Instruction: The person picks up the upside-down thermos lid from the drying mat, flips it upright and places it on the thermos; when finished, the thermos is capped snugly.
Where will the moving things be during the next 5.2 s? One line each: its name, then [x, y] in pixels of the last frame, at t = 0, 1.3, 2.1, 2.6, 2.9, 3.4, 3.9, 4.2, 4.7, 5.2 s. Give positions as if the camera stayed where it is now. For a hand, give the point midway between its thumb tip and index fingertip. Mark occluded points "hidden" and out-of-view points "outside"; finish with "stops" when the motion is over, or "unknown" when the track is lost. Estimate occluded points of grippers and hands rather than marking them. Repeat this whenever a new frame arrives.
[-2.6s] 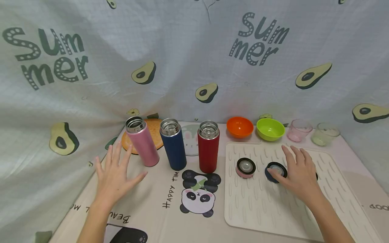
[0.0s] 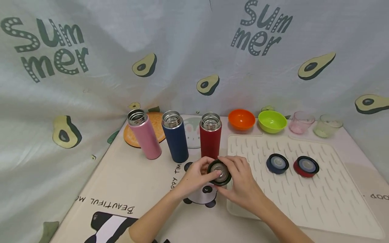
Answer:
pink thermos lid with steel top: [219, 173] [219, 170] [190, 160] [160, 153] [145, 139] [133, 118] [132, 113] [135, 112] stops
left hand: [216, 169] [212, 170] [130, 134] [126, 123] stops
right hand: [214, 173] [212, 169] [185, 161] [155, 154] [141, 140] [129, 117] [128, 112] [130, 111] [129, 113] [133, 112]

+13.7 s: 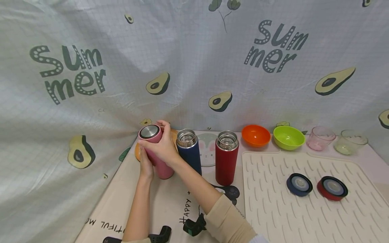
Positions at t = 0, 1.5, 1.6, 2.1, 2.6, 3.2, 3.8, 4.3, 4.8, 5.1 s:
right hand: [147, 130] [146, 132] [146, 132] [147, 131] [147, 132] [145, 132] [145, 134] [145, 133] [151, 135] [157, 153]

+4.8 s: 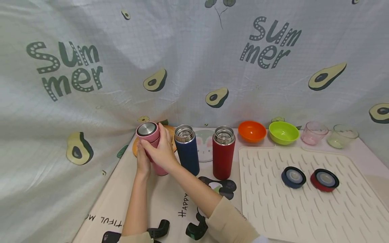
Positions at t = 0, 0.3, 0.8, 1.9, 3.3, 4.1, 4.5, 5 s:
dark blue thermos lid: [294, 177] [294, 177] [294, 177] [286, 174] [243, 183] [191, 136] [185, 131] [187, 130]
left hand: [140, 136] [139, 137] [130, 133] [245, 179] [233, 179] [176, 134] [174, 135] [175, 137]
right hand: [149, 132] [155, 149] [204, 177] [277, 170] [236, 180] [187, 137] [182, 130] [182, 128]

